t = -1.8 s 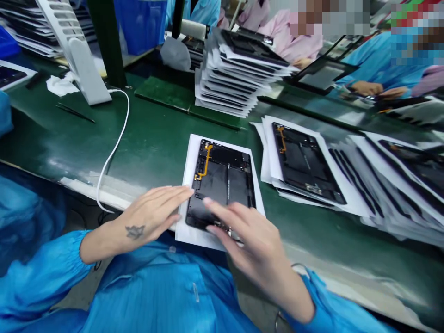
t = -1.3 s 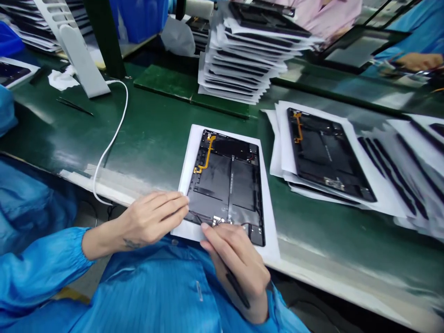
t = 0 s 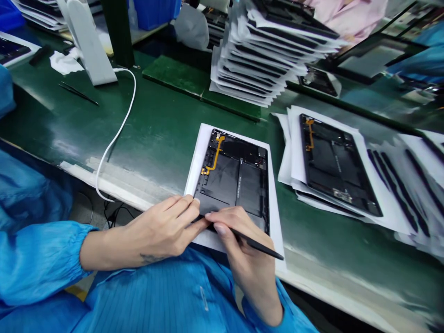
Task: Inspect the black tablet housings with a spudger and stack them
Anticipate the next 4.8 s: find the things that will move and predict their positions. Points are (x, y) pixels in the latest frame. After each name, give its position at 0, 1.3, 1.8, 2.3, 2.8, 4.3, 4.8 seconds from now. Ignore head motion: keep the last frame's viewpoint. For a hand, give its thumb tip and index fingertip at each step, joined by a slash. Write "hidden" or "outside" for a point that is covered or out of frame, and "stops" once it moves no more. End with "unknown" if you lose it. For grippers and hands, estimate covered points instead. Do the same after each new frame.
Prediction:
black tablet housing on white sheet: (233, 183) (233, 183) (233, 183) (233, 183) (233, 183) outside outside
black spudger tool: (250, 242) (243, 248) (278, 273) (265, 300) (281, 288) hidden (365, 264)
left hand: (196, 226)/(207, 214) (183, 215)/(200, 213) (202, 223)/(212, 218) (209, 229)/(218, 221) (204, 176)/(195, 144) (293, 58)/(319, 32) (298, 90)/(339, 71)
right hand: (216, 219)/(204, 221) (213, 225)/(202, 224) (239, 236)/(229, 236) (229, 248)/(219, 240) (240, 246)/(232, 242) unknown

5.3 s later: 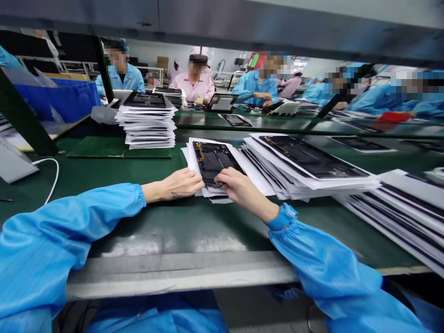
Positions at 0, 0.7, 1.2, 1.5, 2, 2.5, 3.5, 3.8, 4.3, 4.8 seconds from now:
black tablet housing on white sheet: (218, 162) (215, 161) (217, 159) (206, 171) (158, 219) stops
black spudger tool: hidden hidden (220, 179) (209, 206) (170, 307) (147, 323) (140, 280) (138, 283) (123, 302) (122, 300)
left hand: (197, 183)/(195, 186) (194, 179)/(191, 187) (200, 148)/(196, 165) (194, 167)/(191, 168) (119, 225)/(125, 205) (116, 270)/(120, 269) (114, 256)/(120, 253) (113, 253)/(118, 257) (106, 259)/(114, 257) (99, 279)/(113, 265)
right hand: (225, 185)/(216, 188) (221, 184)/(211, 186) (223, 179)/(216, 183) (240, 182)/(228, 181) (147, 284)/(135, 281) (132, 287)/(115, 280) (136, 256)/(125, 271) (135, 258)/(123, 268) (128, 269)/(117, 260) (114, 285)/(117, 257)

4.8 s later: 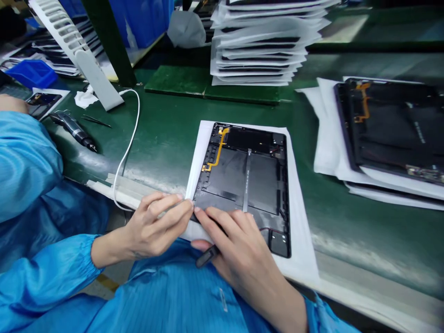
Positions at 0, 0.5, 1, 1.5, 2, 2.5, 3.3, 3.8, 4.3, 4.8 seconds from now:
black spudger tool: (208, 255) hidden hidden hidden hidden (273, 280) (243, 295) (246, 231) (243, 240) (242, 243)
left hand: (182, 222)/(193, 214) (201, 225)/(212, 191) (204, 224)/(212, 191) (204, 223)/(212, 193) (200, 222)/(212, 191) (180, 215)/(195, 208) (182, 218)/(200, 213) (195, 225)/(210, 212) (196, 225)/(207, 212) (185, 221)/(200, 214)
right hand: (200, 237)/(199, 210) (224, 228)/(217, 221) (223, 221)/(199, 208) (211, 220)/(200, 214) (202, 219)/(204, 225) (264, 269)/(218, 227) (228, 246)/(213, 229) (215, 212)/(204, 217) (212, 217)/(200, 221) (209, 221)/(197, 224)

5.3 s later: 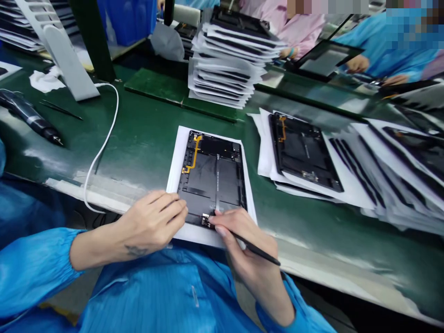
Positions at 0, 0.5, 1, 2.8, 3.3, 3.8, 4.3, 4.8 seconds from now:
black tablet housing on white sheet: (213, 181) (213, 181) (213, 181) (220, 130) (241, 68) outside (253, 13) (253, 13)
black spudger tool: (250, 246) (245, 269) (249, 254) hidden hidden (339, 232) (311, 178) (330, 183)
left hand: (180, 217)/(188, 210) (184, 222)/(198, 214) (187, 217)/(199, 213) (235, 92)/(226, 94) unknown
right hand: (220, 225)/(209, 226) (214, 238)/(202, 231) (219, 231)/(210, 230) unknown

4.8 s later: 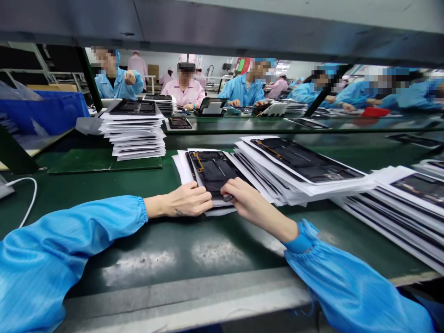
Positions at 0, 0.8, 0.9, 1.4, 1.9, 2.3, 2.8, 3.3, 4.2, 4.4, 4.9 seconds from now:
black tablet housing on white sheet: (217, 172) (219, 174) (199, 192) (153, 239) stops
black spudger tool: (228, 197) (240, 210) (299, 236) outside outside outside outside outside outside (116, 305) (133, 300)
left hand: (210, 202)/(204, 204) (214, 168)/(214, 173) (187, 191)/(187, 185) (95, 256)/(107, 229) (108, 283)/(108, 290) (100, 319)/(108, 311) (101, 307)/(105, 305) (94, 310)/(102, 308) outside/(101, 307) (85, 324)/(103, 303) (102, 319)/(115, 271)
right hand: (234, 195)/(222, 200) (230, 196)/(225, 201) (280, 221)/(244, 206) outside (134, 315)/(117, 309) (127, 300)/(109, 317) (127, 297)/(110, 321) (122, 312)/(105, 305) outside/(106, 293) (112, 314)/(108, 282) (135, 299)/(98, 302)

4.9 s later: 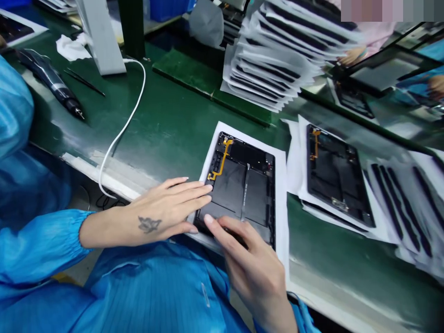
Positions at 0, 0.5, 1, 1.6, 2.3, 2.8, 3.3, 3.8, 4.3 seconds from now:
black spudger tool: (237, 239) (232, 234) hidden hidden outside (239, 309) (269, 265) (251, 262) (286, 282)
left hand: (196, 228)/(215, 203) (197, 226)/(213, 202) (196, 227)/(210, 203) (193, 224)/(208, 201) (189, 225)/(199, 220) (187, 222)/(199, 220) (197, 233)/(211, 221) (192, 236)/(201, 226) (198, 228)/(202, 222)
right hand: (227, 235)/(203, 217) (221, 229)/(201, 219) (208, 231)/(202, 228) (218, 232)/(202, 228) (218, 268)/(215, 250) (213, 248)/(211, 236) (229, 238)/(219, 235) (215, 233)/(206, 232) (246, 247)/(236, 249)

